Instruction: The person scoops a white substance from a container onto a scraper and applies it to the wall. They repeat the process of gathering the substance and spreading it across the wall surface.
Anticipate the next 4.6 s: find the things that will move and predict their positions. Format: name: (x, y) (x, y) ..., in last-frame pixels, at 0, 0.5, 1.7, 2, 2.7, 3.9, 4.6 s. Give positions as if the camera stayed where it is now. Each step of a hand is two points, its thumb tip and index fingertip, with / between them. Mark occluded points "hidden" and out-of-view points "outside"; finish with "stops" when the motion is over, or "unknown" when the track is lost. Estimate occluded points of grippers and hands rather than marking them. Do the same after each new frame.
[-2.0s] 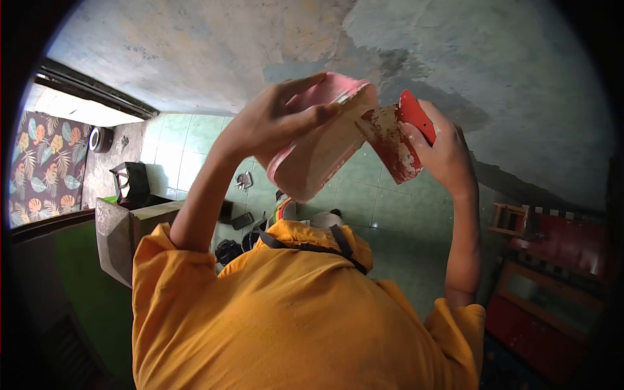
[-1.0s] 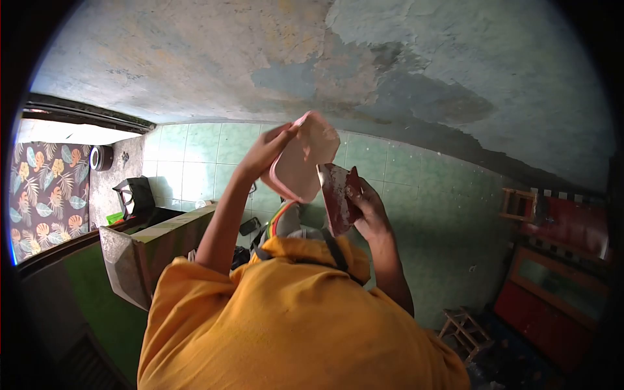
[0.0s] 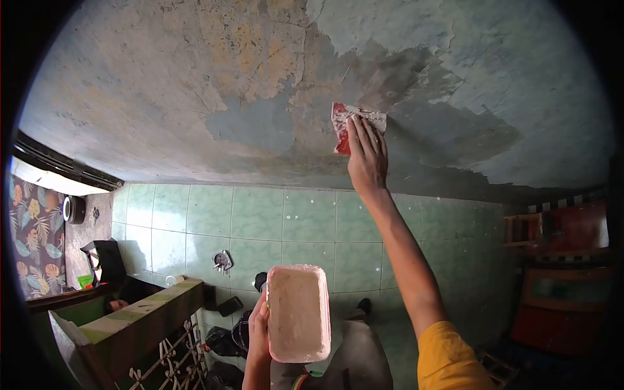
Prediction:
pink plastic container: (298, 313) (294, 321) (286, 319) (280, 316) (260, 312) outside (228, 379)
red plastic scraper: (353, 126) (345, 129) (379, 65) (357, 121) (385, 95) hidden outside
left hand: (262, 302)/(277, 291) (256, 311)/(271, 301) (250, 312)/(265, 295) (244, 308)/(258, 291) (223, 301)/(242, 290) outside/(284, 344) outside/(153, 303)
right hand: (357, 141)/(351, 120) (350, 146)/(344, 123) (374, 92)/(375, 59) (359, 140)/(358, 114) (384, 118)/(385, 89) unknown

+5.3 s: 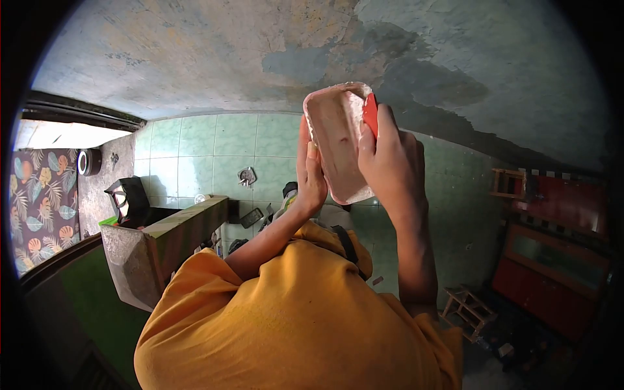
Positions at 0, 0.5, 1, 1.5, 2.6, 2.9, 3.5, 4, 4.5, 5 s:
pink plastic container: (339, 141) (340, 126) (328, 120) (321, 112) (332, 128) (339, 129) (365, 129) (384, 157) (343, 155) (340, 135)
red plastic scraper: (362, 115) (324, 125) (357, 94) (326, 119) (350, 129) (339, 120) (366, 136) (419, 161) (398, 134) (366, 130)
left hand: (307, 146)/(304, 118) (305, 144)/(300, 111) (306, 133)/(293, 104) (290, 127)/(286, 102) (309, 126)/(299, 105) (307, 125)/(309, 106) (331, 124)/(329, 102) (367, 147)/(365, 134) (319, 146)/(322, 138) (323, 127)/(323, 117)
right hand: (363, 129)/(369, 113) (336, 139)/(340, 132) (357, 114)/(363, 108) (329, 126)/(333, 120) (350, 138)/(357, 128) (342, 130)/(350, 125) (369, 136)/(375, 130) (429, 157)/(425, 154) (409, 137)/(406, 131) (374, 130)/(371, 127)

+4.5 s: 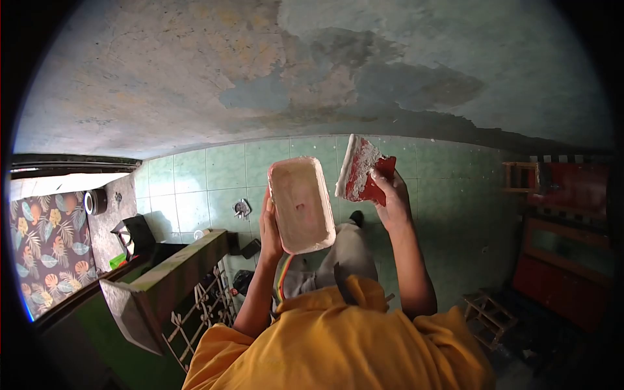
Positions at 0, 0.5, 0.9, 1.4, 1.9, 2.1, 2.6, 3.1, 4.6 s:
pink plastic container: (301, 205) (302, 177) (306, 203) (292, 216) (282, 218) (277, 221) (286, 223) (283, 224) (303, 226)
red plastic scraper: (363, 171) (334, 165) (361, 115) (327, 107) (324, 105) (349, 83) (350, 85) (371, 86) (372, 91)
left hand: (268, 203)/(278, 187) (278, 172)/(283, 157) (282, 200)/(285, 190) (270, 216)/(274, 206) (261, 218)/(264, 208) (255, 217)/(261, 209) (263, 223)/(268, 213) (261, 223)/(267, 211) (278, 225)/(286, 215)
right hand: (376, 173)/(374, 165) (341, 164)/(340, 159) (364, 123)/(363, 117) (335, 115)/(331, 102) (333, 114)/(326, 101) (355, 95)/(352, 79) (356, 99)/(353, 82) (379, 102)/(376, 84) (381, 102)/(378, 87)

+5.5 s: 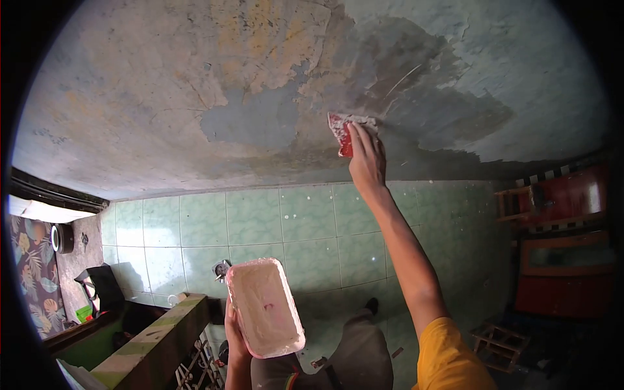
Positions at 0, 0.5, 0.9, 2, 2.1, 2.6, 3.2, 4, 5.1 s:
pink plastic container: (265, 307) (266, 319) (278, 321) outside outside outside hidden hidden (335, 340)
red plastic scraper: (348, 132) (363, 116) (367, 131) (578, 283) (577, 314) (571, 295) (561, 273) hidden (378, 374)
left hand: (227, 309)/(239, 287) (229, 323)/(238, 301) (242, 324)/(249, 303) unknown
right hand: (360, 145)/(354, 120) (379, 136)/(370, 109) (378, 143)/(371, 123) (571, 314)/(572, 288) (560, 348)/(567, 322) (503, 297)/(510, 274) (570, 280)/(571, 266) unknown

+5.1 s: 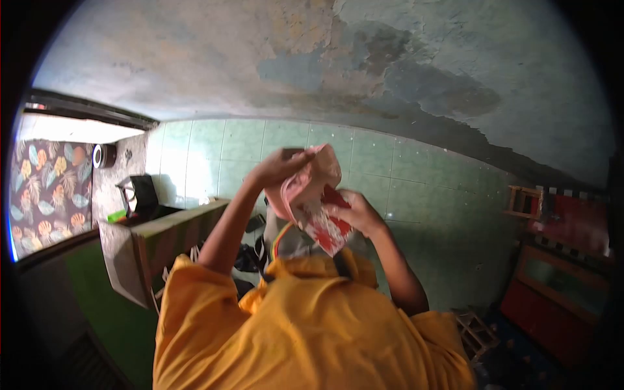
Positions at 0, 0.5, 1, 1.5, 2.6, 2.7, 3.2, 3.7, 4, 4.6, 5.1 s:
pink plastic container: (304, 183) (305, 163) (306, 179) (292, 183) (280, 197) stops
red plastic scraper: (325, 220) (344, 150) (365, 74) (343, 70) (340, 36) (337, 57) (353, 52) (342, 50) (349, 55) (339, 65) (356, 76)
left hand: (314, 156)/(312, 158) (290, 150)/(290, 145) (289, 170)/(288, 164) (274, 175)/(276, 171) (260, 191)/(261, 183) (261, 191)/(261, 183) (264, 190)/(265, 183) stops
right hand: (326, 210)/(323, 201) (349, 151)/(347, 145) (365, 85)/(366, 77) (348, 83)/(344, 67) (341, 50)/(336, 33) (337, 70)/(333, 54) (351, 65)/(349, 49) (342, 63)/(339, 47) (348, 71)/(346, 54) (340, 76)/(337, 62) (354, 88)/(353, 74)

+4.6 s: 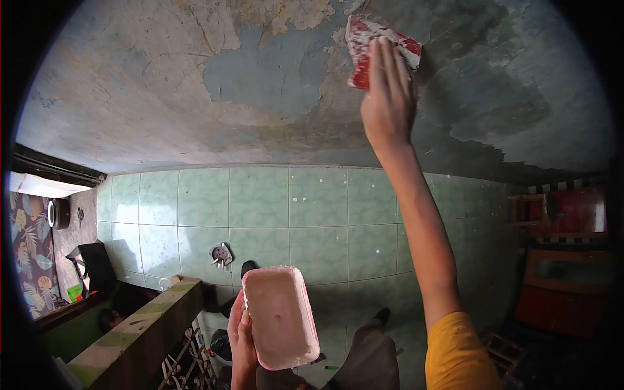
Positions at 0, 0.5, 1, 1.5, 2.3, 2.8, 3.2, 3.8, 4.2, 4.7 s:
pink plastic container: (280, 318) (282, 319) (286, 320) (287, 320) (286, 323) (283, 325) (289, 318) (367, 292) (396, 314) (413, 332)
red plastic scraper: (377, 52) (392, 82) (377, 80) (398, 96) (375, 116) (394, 115) (379, 139) (409, 263) (434, 286) (459, 274)
left hand: (246, 312)/(246, 291) (248, 313)/(250, 292) (252, 313)/(253, 293) (252, 314)/(254, 294) (250, 317)/(254, 297) (245, 322)/(249, 301) (253, 312)/(256, 294) (332, 288)/(317, 248) (360, 317)/(350, 276) (392, 335)/(362, 281)
right hand: (376, 75)/(376, 44) (385, 104)/(388, 77) (378, 103)/(376, 74) (397, 113)/(399, 88) (377, 132)/(377, 109) (393, 132)/(395, 109) (380, 153)/(383, 138) (429, 262)/(420, 248) (438, 311)/(447, 288) (472, 282)/(471, 271)

